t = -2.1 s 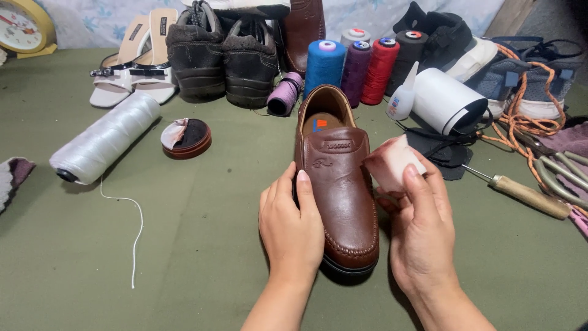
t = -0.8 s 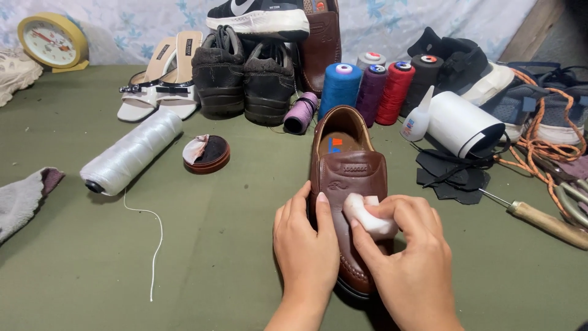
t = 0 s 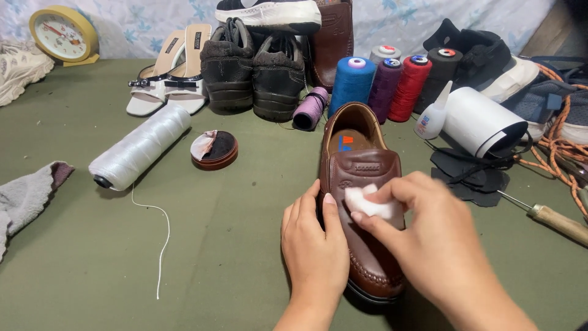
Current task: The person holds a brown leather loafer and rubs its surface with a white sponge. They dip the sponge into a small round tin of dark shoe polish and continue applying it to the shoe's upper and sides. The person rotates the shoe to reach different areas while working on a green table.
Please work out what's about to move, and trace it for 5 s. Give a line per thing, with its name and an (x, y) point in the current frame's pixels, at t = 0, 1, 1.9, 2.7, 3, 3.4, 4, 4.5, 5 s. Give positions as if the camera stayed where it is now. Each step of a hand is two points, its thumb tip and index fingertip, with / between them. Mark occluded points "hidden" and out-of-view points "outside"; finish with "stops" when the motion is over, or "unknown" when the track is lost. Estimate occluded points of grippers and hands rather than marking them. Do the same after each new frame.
white sponge: (370, 204) (378, 227) (379, 237) (396, 152) (366, 199) (400, 191) (396, 268) (380, 190) (422, 205)
left hand: (326, 199)/(319, 184) (324, 200)/(321, 185) (326, 200)/(322, 185) (322, 201)/(319, 184) (321, 200)/(317, 182) (316, 200)/(312, 185) (312, 205)/(307, 191) (303, 206)/(302, 188) (289, 210)/(278, 191)
right hand: (363, 207)/(377, 198) (358, 236)/(373, 232) (380, 254)/(370, 233) (404, 171)/(403, 151) (365, 206)/(366, 198) (411, 206)/(407, 196) (390, 295)/(398, 265) (373, 208)/(380, 193) (430, 233)/(434, 209)

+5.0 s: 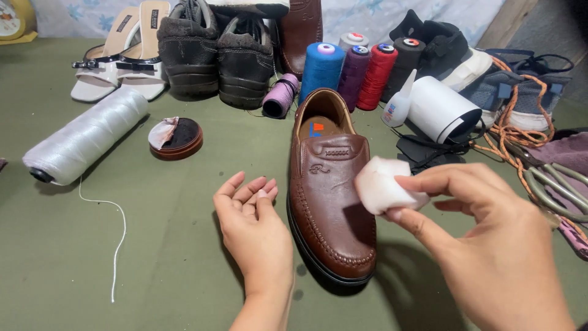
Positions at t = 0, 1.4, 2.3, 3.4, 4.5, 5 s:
white sponge: (387, 186) (377, 145) (358, 175) (352, 200) (355, 127) (298, 143)
round tin of dark shoe polish: (175, 138) (175, 138) (175, 138) (175, 138) (229, 139) (250, 141)
left hand: (257, 198)/(245, 179) (260, 183)/(273, 180) (280, 183)/(287, 189) (189, 163)/(136, 139) (260, 166)/(160, 76) (274, 188)/(201, 71)
right hand: (394, 213)/(398, 189) (365, 175)/(371, 156) (344, 189)/(355, 172) (336, 235)/(355, 193) (353, 177)/(387, 117) (316, 194)/(328, 137)

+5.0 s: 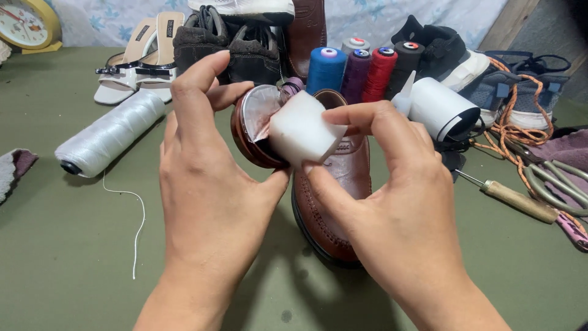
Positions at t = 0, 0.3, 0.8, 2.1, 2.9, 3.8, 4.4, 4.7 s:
brown leather loafer: (338, 175) (338, 175) (338, 175) (337, 149) (318, 158) (327, 151) (330, 149) (325, 144)
white sponge: (304, 130) (316, 125) (384, 128) (419, 148) (347, 143) (364, 153) (359, 132) (342, 128)
round tin of dark shoe polish: (263, 127) (269, 129) (261, 132) (192, 135) stops
left hand: (283, 172)/(223, 67) (287, 173)/(230, 72) (278, 154)/(201, 81) (283, 152)/(308, 167) (278, 165)/(322, 158) (280, 162)/(329, 157) (295, 161)/(324, 154) (296, 159)/(317, 151)
right hand: (320, 174)/(330, 123) (328, 162)/(337, 117) (398, 148)/(409, 128) (434, 165)/(409, 163) (355, 162)/(362, 132) (358, 175)/(364, 147) (361, 144)/(363, 117) (332, 145)/(332, 126)

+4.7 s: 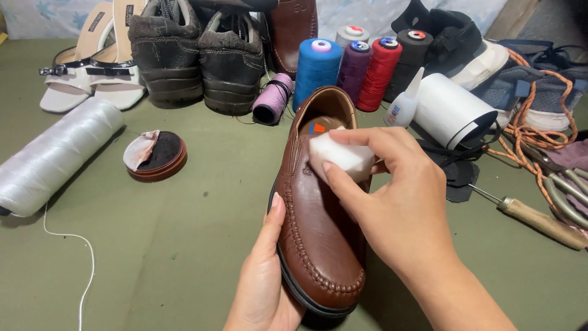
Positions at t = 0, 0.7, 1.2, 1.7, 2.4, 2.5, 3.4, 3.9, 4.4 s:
brown leather loafer: (319, 197) (331, 213) (327, 217) (326, 215) (317, 214) (317, 213) (334, 213) (324, 213) (334, 213)
white sponge: (341, 157) (354, 169) (336, 175) (338, 167) (359, 167) (353, 169) (408, 185) (359, 203) (372, 243)
left hand: (283, 194)/(308, 177) (285, 201)/(312, 180) (281, 205)/(304, 185) (283, 204)/(307, 186) (284, 201)/(307, 181) (285, 200)/(308, 181) (297, 207)/(309, 188) (272, 203)/(321, 196) (270, 203)/(328, 197)
right hand: (328, 180)/(327, 152) (333, 198)/(336, 173) (332, 181)/(331, 155) (333, 188)/(338, 161) (344, 157)/(360, 138) (342, 156)/(360, 139) (383, 164)/(410, 161) (328, 204)/(351, 196) (335, 247)/(355, 239)

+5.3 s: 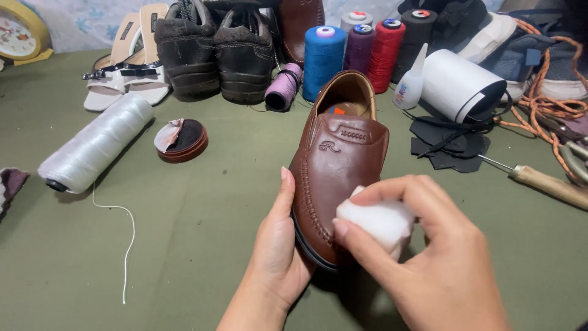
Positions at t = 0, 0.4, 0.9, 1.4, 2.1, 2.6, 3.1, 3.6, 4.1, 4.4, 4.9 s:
brown leather loafer: (340, 167) (343, 169) (344, 170) (334, 127) (314, 141) (313, 143) (317, 151) (318, 166) (318, 176) (324, 178) (342, 176)
white sponge: (375, 223) (463, 194) (452, 159) (446, 130) (397, 159) (421, 131) (420, 139) (373, 177) (370, 181) (407, 173) (421, 161)
left hand: (285, 169)/(333, 168) (288, 170)/(328, 165) (328, 195)/(316, 156) (331, 188)/(316, 129) (241, 155)/(311, 120) (245, 158)/(306, 127) (253, 165)/(310, 134) (258, 174)/(312, 144) (264, 175)/(300, 147) (296, 169)/(301, 129) (282, 168)/(330, 161)
right hand: (344, 227)/(358, 209) (445, 181)/(447, 167) (435, 168)/(463, 124) (415, 153)/(449, 89) (400, 166)/(396, 142) (424, 134)/(419, 110) (414, 137)/(409, 115) (367, 187)/(370, 164) (373, 185)/(378, 156) (420, 179)/(424, 157) (426, 178)/(446, 153)

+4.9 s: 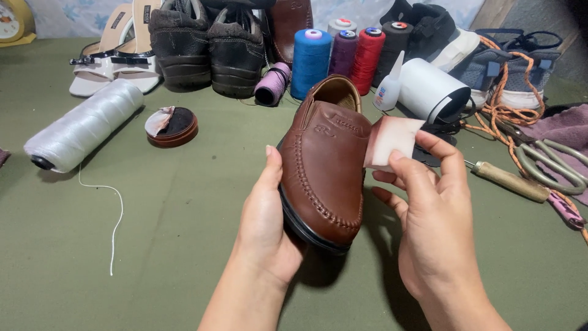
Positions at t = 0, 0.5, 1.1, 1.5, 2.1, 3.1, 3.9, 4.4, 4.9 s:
brown leather loafer: (324, 160) (297, 176) stops
white sponge: (392, 143) (355, 163) (385, 169) (390, 170) (376, 172) (342, 191) stops
round tin of dark shoe polish: (172, 126) (172, 126) (173, 126) (169, 114) (205, 109) (293, 141) (296, 139) (294, 148) (272, 158)
left hand: (271, 148)/(315, 144) (240, 147)/(249, 144) (184, 129)/(132, 115) (190, 130)/(132, 90) (223, 134)/(165, 85) (293, 197)/(264, 81) (293, 209)/(250, 54) (298, 216)/(240, 58) (273, 225)/(213, 58)
right hand: (397, 158)/(414, 139) (362, 171)/(371, 155) (392, 177)/(403, 165) (396, 180)/(408, 168) (376, 176)/(408, 147) (324, 90)/(326, 100) (332, 67)/(321, 95) (322, 75)/(325, 107) (289, 79)/(300, 123)

